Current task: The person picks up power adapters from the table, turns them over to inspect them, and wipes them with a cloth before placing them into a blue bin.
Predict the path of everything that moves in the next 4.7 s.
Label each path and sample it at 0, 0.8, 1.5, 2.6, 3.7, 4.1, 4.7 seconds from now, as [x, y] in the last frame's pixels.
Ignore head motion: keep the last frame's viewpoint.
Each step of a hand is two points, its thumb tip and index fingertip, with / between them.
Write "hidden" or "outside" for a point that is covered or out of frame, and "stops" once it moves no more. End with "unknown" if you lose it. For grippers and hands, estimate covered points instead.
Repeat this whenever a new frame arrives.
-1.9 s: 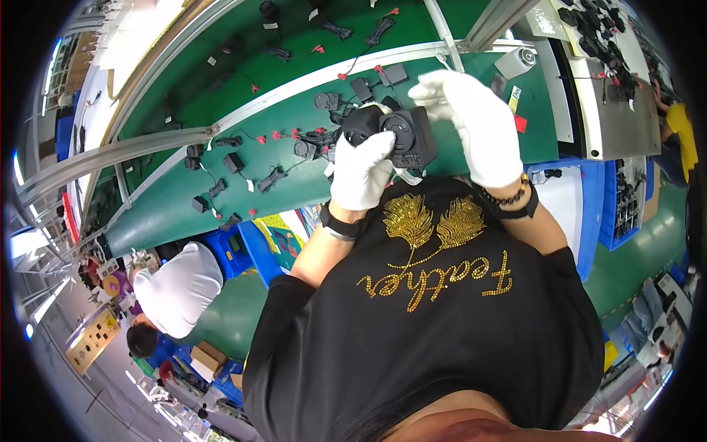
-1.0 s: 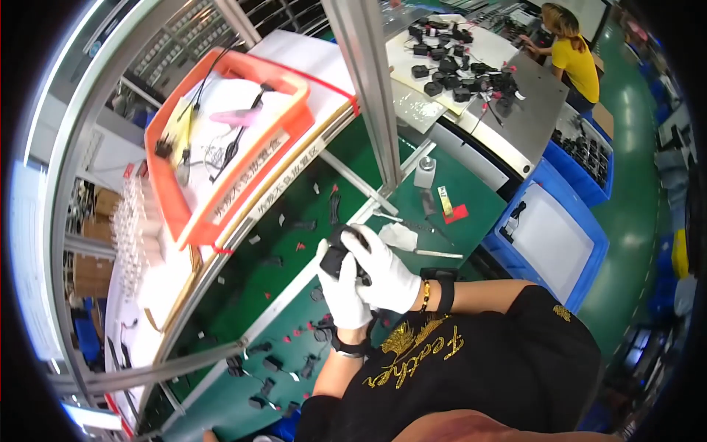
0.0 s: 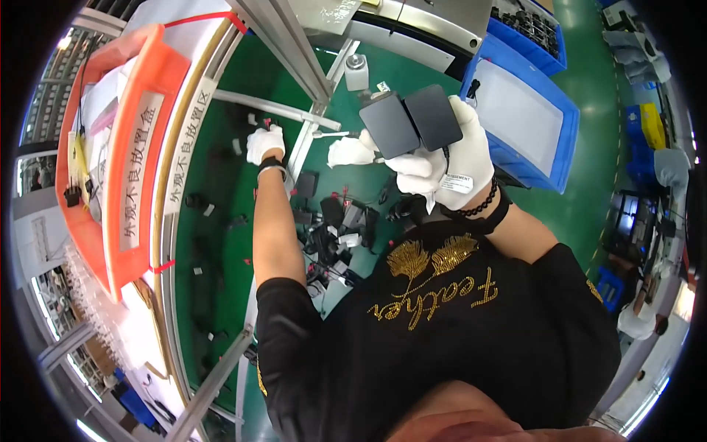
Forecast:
pair of black power adapters: [411, 122] [454, 98] [507, 106] [579, 54] [485, 109] [464, 122] [460, 124]
black power adapter: [265, 135] [279, 165] hidden hidden hidden hidden hidden
left hand: [273, 124]/[264, 134] [310, 173]/[280, 167] [482, 139]/[410, 73] [448, 112]/[428, 100] [437, 192]/[423, 186] [433, 209]/[419, 201] [415, 218]/[402, 212]
right hand: [447, 94]/[410, 110] [435, 81]/[401, 106] [472, 95]/[431, 106] [576, 80]/[552, 61] [511, 62]/[498, 41] [473, 133]/[461, 133] [463, 139]/[454, 122]

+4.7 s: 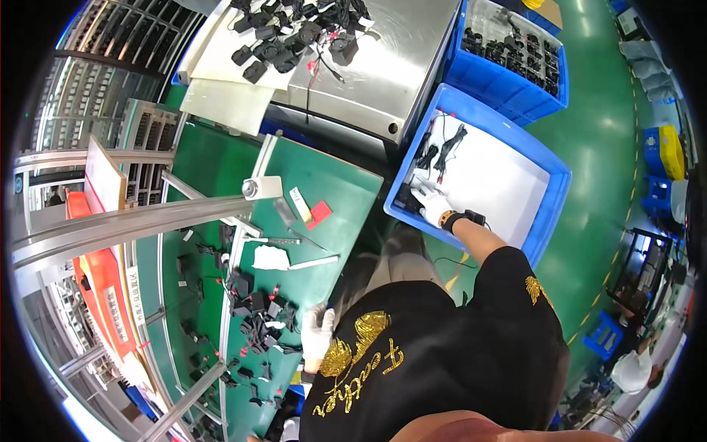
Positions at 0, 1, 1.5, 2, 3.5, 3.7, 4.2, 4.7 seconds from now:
pair of black power adapters: [411, 200] [425, 219] stops
black power adapter: hidden hidden [221, 250] [195, 307] [254, 346] [260, 341] [258, 338] [235, 328]
black power adapter: hidden [224, 232] [224, 232] [236, 211] [240, 337] [242, 340] [241, 335] [226, 321]
left hand: [330, 312]/[322, 303] [235, 305]/[232, 297] [232, 246]/[220, 236] [180, 311]/[187, 292] [268, 337]/[236, 335] [270, 330]/[240, 331] [270, 327]/[240, 326] [249, 321]/[228, 310]
right hand: [421, 210]/[412, 190] [427, 158]/[427, 149] [250, 244]/[237, 231] [241, 218]/[239, 211] [247, 346]/[229, 316] [240, 327]/[229, 322] [234, 319]/[229, 317] [244, 333]/[223, 302]

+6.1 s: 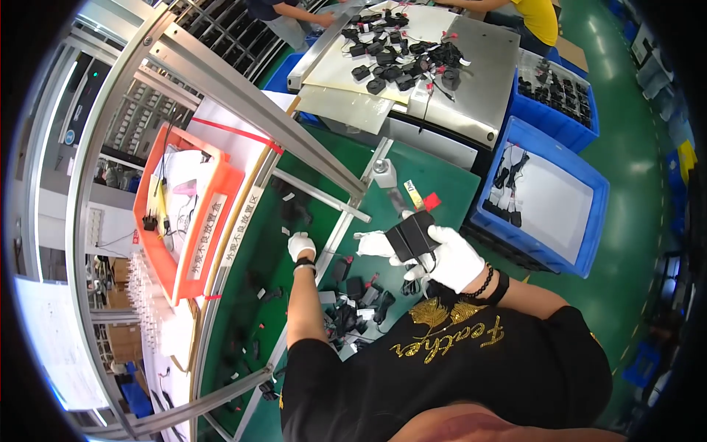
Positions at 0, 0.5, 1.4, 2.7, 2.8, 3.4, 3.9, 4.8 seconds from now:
black power adapter: [402, 242] [403, 202] [432, 240] hidden hidden hidden hidden hidden
black power adapter: [421, 231] [445, 197] [487, 224] hidden hidden hidden hidden hidden
black power adapter: [299, 235] [314, 287] hidden hidden hidden hidden hidden hidden
black power adapter: hidden hidden hidden hidden hidden [303, 240] [293, 273] [307, 319]
black power adapter: hidden hidden hidden hidden hidden [311, 207] [323, 204] [320, 280]
left hand: [305, 234]/[306, 231] [323, 294]/[314, 286] [447, 200]/[448, 192] [423, 307]/[422, 306] [430, 301]/[426, 297] [310, 234]/[295, 231] [280, 279]/[289, 259] [319, 306]/[304, 301]
right hand: [431, 228]/[404, 219] [456, 171]/[408, 178] [482, 220]/[448, 227] [523, 223]/[512, 216] [529, 221]/[515, 216] [498, 190]/[494, 178] [326, 217]/[320, 193] [332, 301]/[305, 269]

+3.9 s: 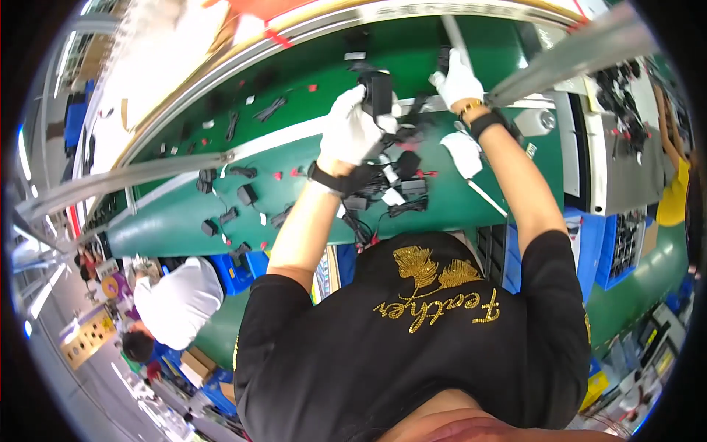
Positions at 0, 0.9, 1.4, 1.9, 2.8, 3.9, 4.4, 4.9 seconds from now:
black power adapter: [377, 94] [351, 166] [440, 229] [471, 212] [526, 178] [605, 290] [564, 284] [530, 277]
black power adapter: [445, 61] [429, 151] [477, 200] [480, 180] [559, 187] [610, 301] [566, 295] [529, 288]
black power adapter: hidden [305, 100] [305, 100] [305, 100] [382, 46] [413, 140] hidden hidden
left hand: [358, 86]/[387, 77] [386, 164]/[368, 139] [470, 234]/[442, 178] [483, 225]/[462, 154] [376, 69]/[380, 62] [410, 158]/[410, 136] [392, 197]/[389, 178] [320, 122]/[310, 109]
right hand: [437, 74]/[454, 51] [416, 181]/[429, 120] [463, 212]/[479, 166] [448, 204]/[497, 147] [560, 178]/[507, 147] [590, 280]/[622, 269] [515, 279]/[511, 267] [549, 239]/[559, 226]

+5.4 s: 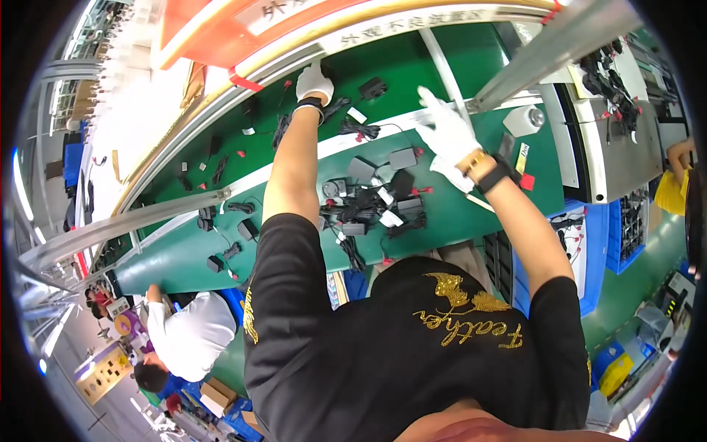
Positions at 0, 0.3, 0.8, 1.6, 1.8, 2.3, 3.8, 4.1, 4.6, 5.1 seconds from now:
black power adapter: [320, 70] [329, 91] [323, 164] [448, 232] [445, 242] [466, 284] [481, 257] [498, 260] [566, 285] [617, 314]
black power adapter: [373, 88] [385, 87] [411, 119] [517, 246] [510, 264] [493, 273] [512, 241] [529, 242] [579, 245] [619, 311]
left hand: [327, 78]/[319, 62] [312, 78]/[332, 72] [303, 152]/[345, 131] [418, 191]/[454, 193] [430, 204]/[451, 213] [435, 292]/[458, 211] [464, 216]/[491, 197] [470, 210]/[508, 209] [562, 306]/[555, 235] [554, 273]/[554, 250]
right hand: [420, 125]/[420, 87] [398, 100]/[385, 71] [421, 122]/[422, 93] [524, 212]/[497, 197] [485, 264]/[511, 213] [485, 265]/[502, 233] [499, 244]/[526, 204] [532, 245]/[537, 207] [529, 284]/[603, 244] [603, 300]/[632, 287]

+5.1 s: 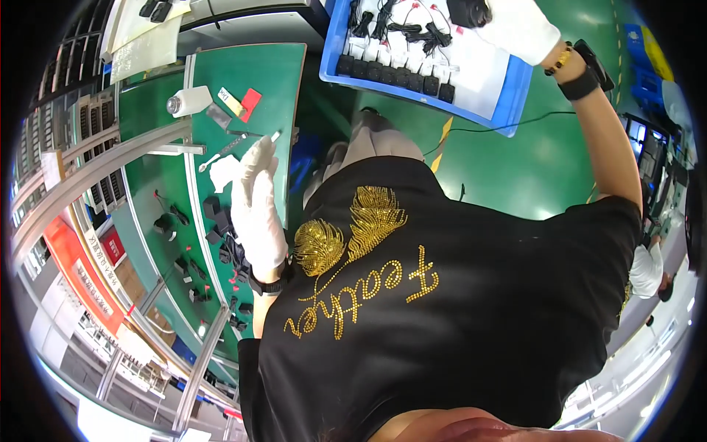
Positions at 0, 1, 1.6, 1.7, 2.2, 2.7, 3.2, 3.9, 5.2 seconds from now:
black power adapter: [468, 11] [462, 96] hidden hidden hidden hidden hidden hidden hidden
black power adapter: [460, 6] [450, 91] hidden hidden hidden hidden hidden hidden hidden
black power adapter: hidden [228, 217] [199, 299] [198, 302] [213, 298] [212, 275] [205, 277] [207, 272] [185, 222]
black power adapter: hidden hidden [212, 250] [212, 250] [217, 224] [186, 253] [198, 258] [179, 283] [168, 233]
left hand: [259, 173]/[257, 146] [238, 214]/[221, 218] [193, 316]/[188, 292] [192, 314]/[188, 296] [206, 310]/[197, 281] [201, 287]/[195, 264] [210, 273]/[198, 257] [216, 254]/[192, 263] [183, 162]/[172, 153]
right hand: [468, 20]/outside [428, 57]/[418, 39] [229, 197]/[205, 191] [221, 218]/[198, 209] [227, 221]/[213, 208] [203, 238]/[191, 225] [209, 229]/[199, 223] [209, 268]/[176, 262] [169, 184]/[169, 206]

